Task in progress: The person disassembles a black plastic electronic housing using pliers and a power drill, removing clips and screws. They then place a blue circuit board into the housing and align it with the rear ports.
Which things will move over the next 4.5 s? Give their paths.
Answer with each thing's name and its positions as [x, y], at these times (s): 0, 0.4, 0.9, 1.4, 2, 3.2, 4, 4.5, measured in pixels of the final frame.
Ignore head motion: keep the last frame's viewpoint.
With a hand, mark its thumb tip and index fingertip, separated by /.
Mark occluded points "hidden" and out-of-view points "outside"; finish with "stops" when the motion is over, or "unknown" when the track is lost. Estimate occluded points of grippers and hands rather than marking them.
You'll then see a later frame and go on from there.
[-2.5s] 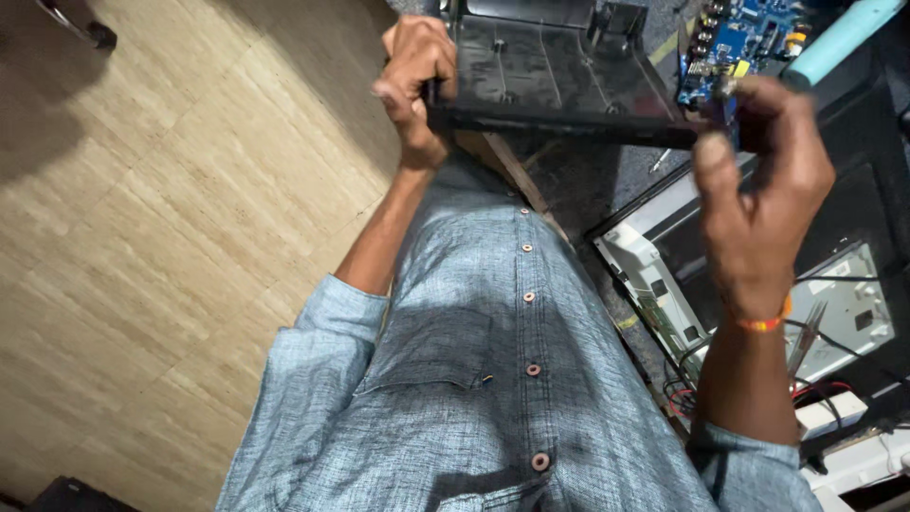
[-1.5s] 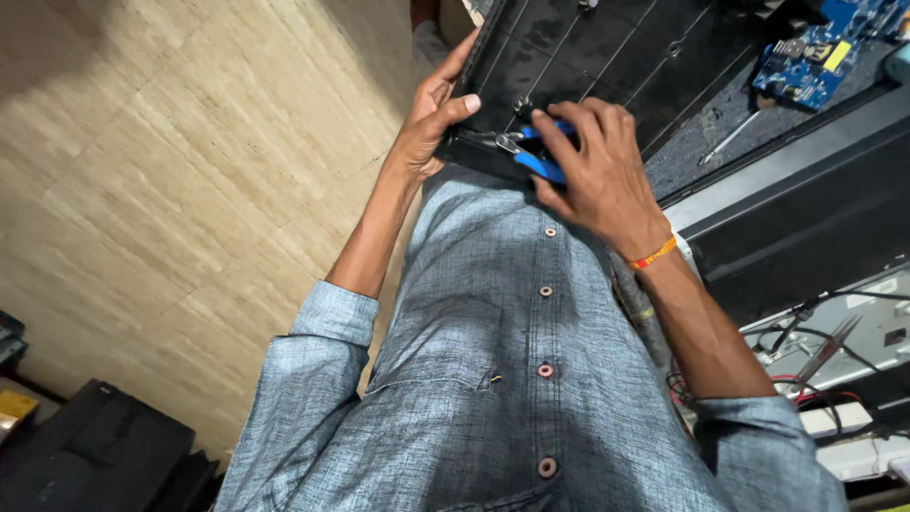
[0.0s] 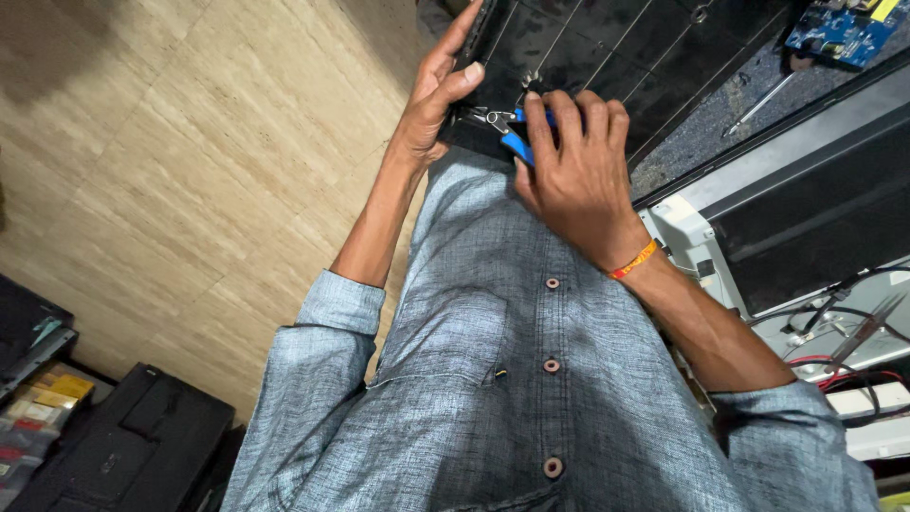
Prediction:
black plastic housing: [604, 50] [613, 57] [628, 86] [629, 75] [507, 8] outside outside [576, 3]
blue-handled cutting pliers: [512, 131] [513, 130] [539, 141] [574, 152] [720, 101] [767, 158] stops
blue circuit board: [847, 26] [847, 26] [847, 26] [847, 26] [847, 26] [847, 26] outside outside
left hand: [478, 73]/outside [485, 74]/[491, 3] [501, 92]/[520, 16] [491, 83]/[511, 13] [372, 60]/outside [436, 60]/outside [443, 43]/outside [459, 43]/outside
right hand: [515, 159]/[532, 96] [499, 154]/[541, 110] [524, 145]/[550, 145] [590, 152]/[573, 134] [706, 102]/[782, 74] outside/[871, 8] outside outside

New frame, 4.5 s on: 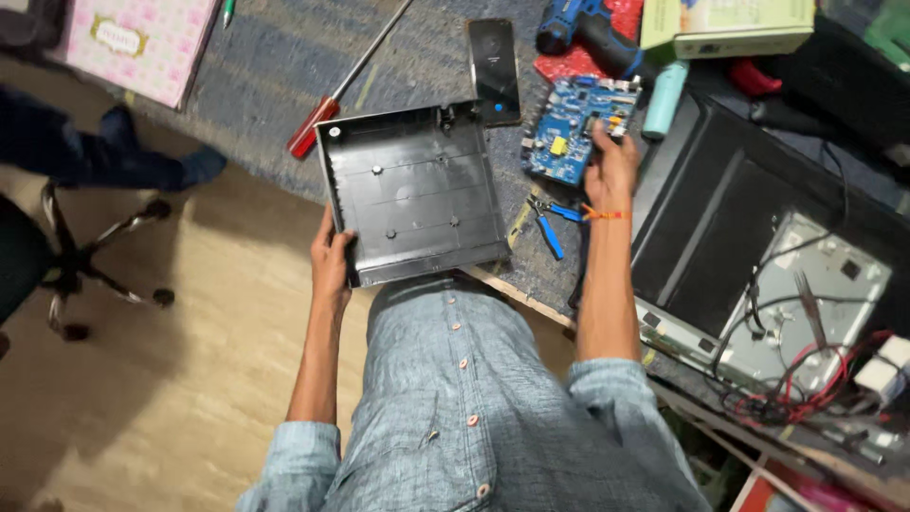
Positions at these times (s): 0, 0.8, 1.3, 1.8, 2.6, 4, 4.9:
black plastic housing: [412, 195] [443, 167] [444, 173] [445, 176] [443, 186] [450, 187] [459, 180]
blue circuit board: [580, 128] [380, 212] [379, 207] [389, 204] [393, 214] [394, 213] [401, 208]
left hand: [351, 236]/[337, 202] [331, 204]/[354, 190] [344, 208]/[357, 192] [348, 210]/[359, 192] [336, 214]/[356, 196] [382, 214]/[356, 193] [380, 208]/[361, 187]
right hand: [598, 125]/[607, 118] [405, 172]/[400, 149] [405, 172]/[399, 151] [410, 173]/[404, 151] [414, 175]/[407, 150] [409, 174]/[419, 164] [456, 196]/[456, 179]

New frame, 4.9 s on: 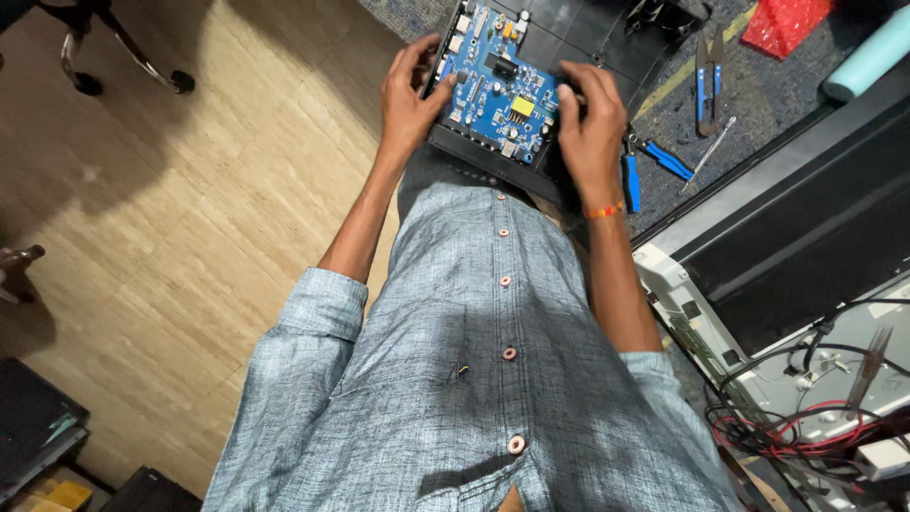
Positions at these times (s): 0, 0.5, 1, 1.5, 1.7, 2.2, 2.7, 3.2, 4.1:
black plastic housing: [566, 68] [556, 79] [559, 88] [563, 72] [560, 60] [606, 40] [596, 52] [594, 63] [596, 65]
blue circuit board: [498, 85] [497, 89] [502, 93] [504, 80] [515, 68] [548, 30] [541, 41] [542, 49] [543, 53]
left hand: [451, 74]/[436, 37] [435, 67]/[436, 47] [435, 89]/[427, 75] [434, 83]/[436, 72] [413, 78]/[428, 36] [507, 38]/[500, 7] [492, 47]/[473, 22] [497, 79]/[479, 30] [495, 88]/[472, 27]
right hand: [557, 89]/[564, 65] [488, 189]/[534, 92] [494, 191]/[515, 117] [499, 168]/[491, 132] [527, 169]/[519, 124] [586, 80]/[582, 19] [617, 113]/[611, 30] [620, 115]/[608, 40] [625, 118]/[609, 41]

